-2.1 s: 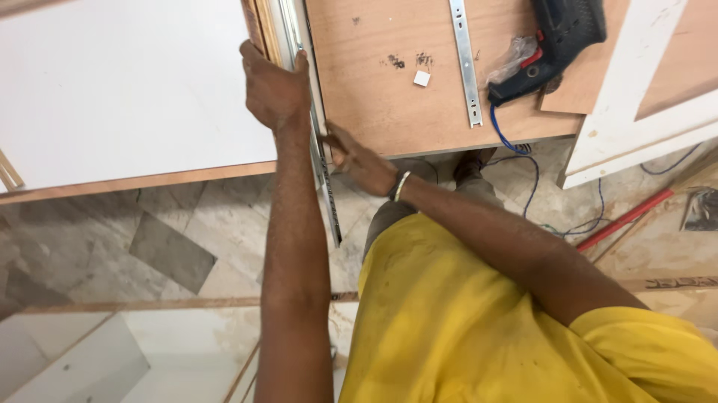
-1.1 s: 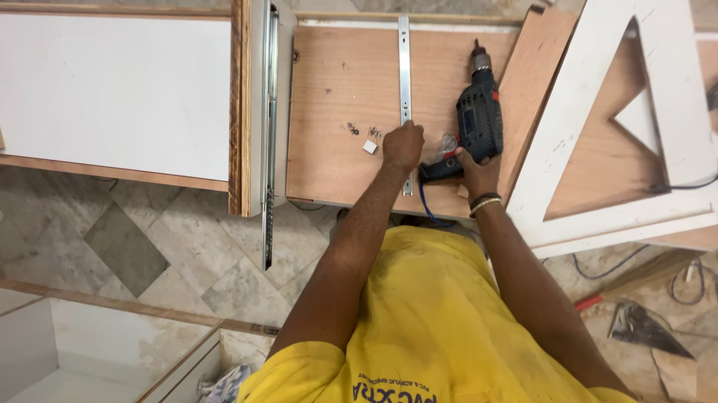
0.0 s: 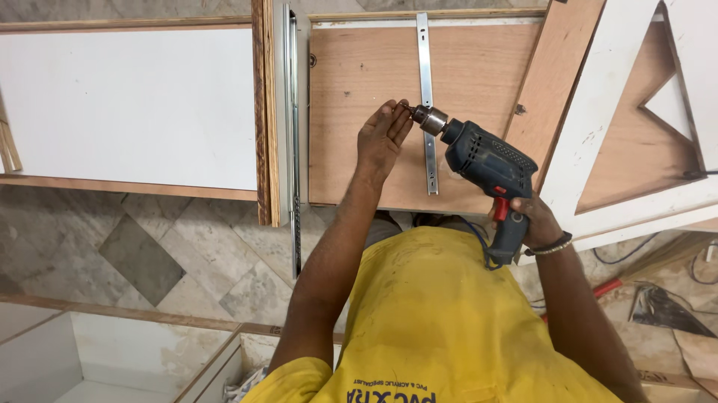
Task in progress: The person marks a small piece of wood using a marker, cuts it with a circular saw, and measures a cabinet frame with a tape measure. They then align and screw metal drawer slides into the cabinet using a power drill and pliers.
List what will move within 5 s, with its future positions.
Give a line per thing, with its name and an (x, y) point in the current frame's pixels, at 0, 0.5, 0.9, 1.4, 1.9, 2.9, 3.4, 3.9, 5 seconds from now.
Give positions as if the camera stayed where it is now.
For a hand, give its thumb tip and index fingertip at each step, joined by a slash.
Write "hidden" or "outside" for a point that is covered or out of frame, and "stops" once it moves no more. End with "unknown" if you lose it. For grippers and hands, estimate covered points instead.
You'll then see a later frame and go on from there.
dark blue corded power drill: (489, 163) (478, 163) (483, 163) (495, 164) (485, 157) (451, 52) (413, 30) (409, 13) (402, 19)
small dark screw: (405, 107) (388, 115) (390, 115) (393, 115) (381, 119) (343, 43) (312, 51) hidden (304, 42)
left hand: (387, 106)/(396, 103) (377, 108)/(386, 109) (380, 111)/(388, 107) (384, 113)/(391, 108) (373, 113)/(383, 108) (288, 72)/(250, 53) (292, 71)/(263, 58) stops
right hand: (516, 200)/(497, 190) (508, 201)/(491, 188) (510, 200)/(491, 189) (509, 203)/(491, 187) (484, 195)/(486, 166) (456, 124)/(445, 107) (425, 109)/(413, 86) (427, 93)/(411, 70) (415, 96)/(402, 73)

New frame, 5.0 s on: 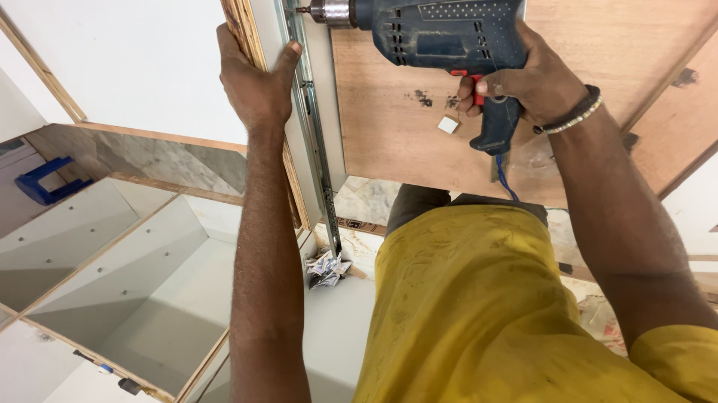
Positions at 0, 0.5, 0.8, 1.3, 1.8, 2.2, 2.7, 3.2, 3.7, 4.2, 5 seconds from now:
dark blue corded power drill: (447, 34) (445, 34) (443, 38) (443, 40) (444, 39) (436, 41) (442, 32) (485, 62) outside (684, 102) (678, 94)
ball-bearing drawer slide channel: (312, 112) (311, 111) (311, 114) (313, 113) (315, 111) (315, 114) (314, 107) (311, 115) (309, 120) (314, 175) (314, 175)
left hand: (295, 45)/(250, 27) (295, 44)/(241, 24) (293, 48)/(225, 26) (297, 42)/(243, 23) (298, 44)/(235, 23) (299, 46)/(224, 27) (298, 42)/(226, 19) (294, 43)/(249, 29) (298, 46)/(250, 27) (512, 185)/(506, 148) (525, 219)/(508, 193)
right hand: (479, 88)/(465, 34) (475, 85)/(465, 41) (475, 84)/(466, 47) (461, 94)/(464, 38) (462, 86)/(465, 48) (456, 82)/(464, 41) (458, 71)/(464, 45) (498, 125)/(499, 83) (677, 140)/(675, 118) (642, 152)/(687, 148) outside

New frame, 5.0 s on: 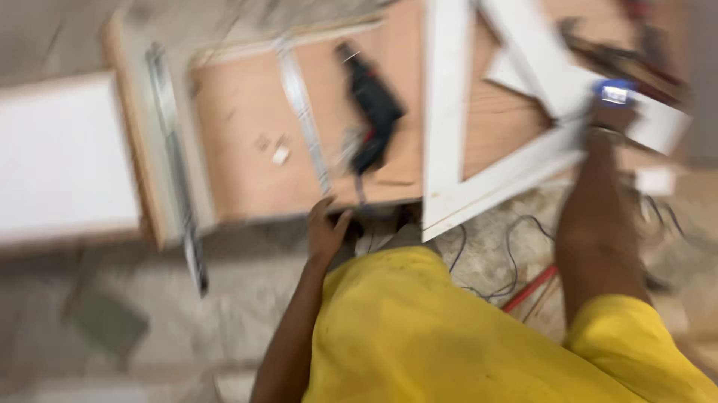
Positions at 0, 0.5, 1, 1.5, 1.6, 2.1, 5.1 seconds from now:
white and blue tape measure: (614, 94) (431, 170) (222, 258) (201, 203) (203, 202) (203, 202) hidden
left hand: (347, 212)/(331, 197) (327, 222)/(321, 208) (213, 255)/(212, 253) (150, 226)/(142, 235) (152, 226)/(143, 237) (152, 223)/(144, 234) (715, 188)/(713, 189)
right hand: (603, 76)/(648, 81) (443, 139)/(461, 112) (220, 264)/(216, 247) (195, 213)/(206, 211) (196, 213)/(207, 211) (196, 218)/(210, 216) (687, 175)/(695, 177)

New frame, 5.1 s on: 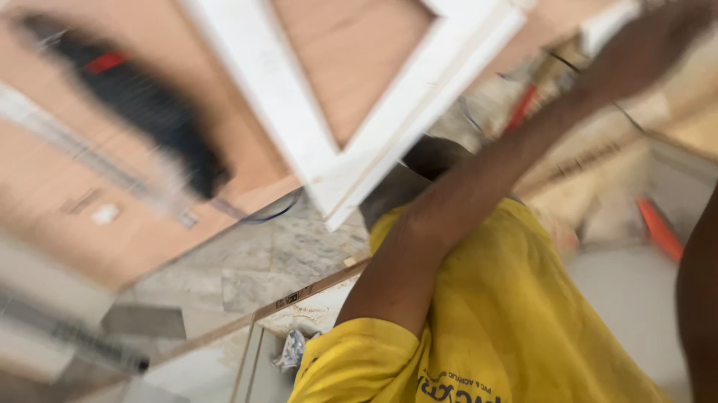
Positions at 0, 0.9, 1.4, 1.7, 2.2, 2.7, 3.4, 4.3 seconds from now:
ball-bearing drawer slide channel: (56, 328) (56, 328) (56, 328) (56, 328) (56, 328) (56, 328) (32, 300) outside
white and blue tape measure: hidden (174, 316) (95, 307) (94, 306) (94, 305) (112, 318) (174, 188) (174, 188)
left hand: (716, 18)/(713, 12) (125, 353)/(145, 351) (24, 364)/(22, 366) (24, 360)/(27, 363) (24, 358)/(31, 363) (56, 368)/(73, 355) (127, 398)/(126, 388) outside
right hand: (674, 2)/(686, 2) (163, 329)/(176, 313) (92, 303)/(102, 293) (93, 306)/(101, 300) (90, 308)/(99, 302) (83, 339)/(108, 318) (121, 302)/(86, 274) (92, 327)/(4, 286)

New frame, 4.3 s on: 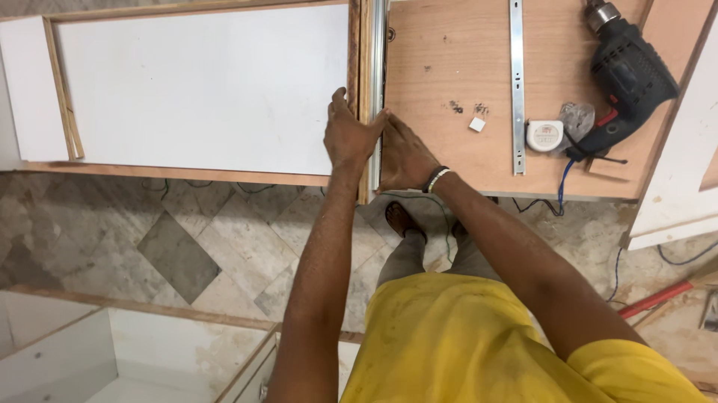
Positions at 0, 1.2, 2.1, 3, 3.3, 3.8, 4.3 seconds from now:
flat silver drawer slide rail: (517, 83) (511, 79) (434, 261) (492, 288) (457, 323) (391, 296) (384, 291)
left hand: (388, 112)/(337, 91) (378, 112)/(344, 93) (385, 274)/(377, 267) (435, 314)/(440, 295) (389, 196)/(370, 179) (373, 135)/(347, 119) unknown
right hand: (379, 192)/(385, 116) (509, 70)/(515, 66) (401, 274)/(394, 263) (481, 269)/(483, 229) (458, 285)/(441, 265) (385, 283)/(390, 259) (379, 282)/(385, 257)

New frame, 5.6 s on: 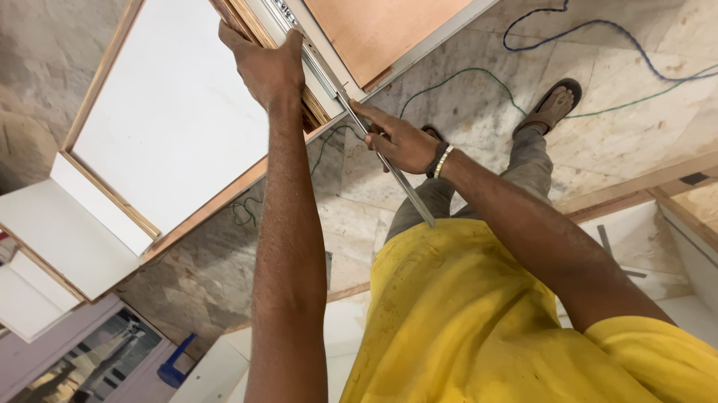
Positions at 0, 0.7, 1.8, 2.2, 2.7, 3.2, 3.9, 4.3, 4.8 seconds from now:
flat silver drawer slide rail: (379, 151) (367, 127) (322, 68) (318, 62) (301, 33) (320, 70) (345, 101) (306, 40) (364, 117)
right hand: (367, 138)/(354, 101) (377, 159)/(370, 93) (367, 143)/(337, 75) (359, 128)/(337, 76) (351, 109)/(318, 48) (375, 120)/(339, 85) (382, 141)/(358, 49) (378, 156)/(350, 77) (399, 192)/(393, 150)

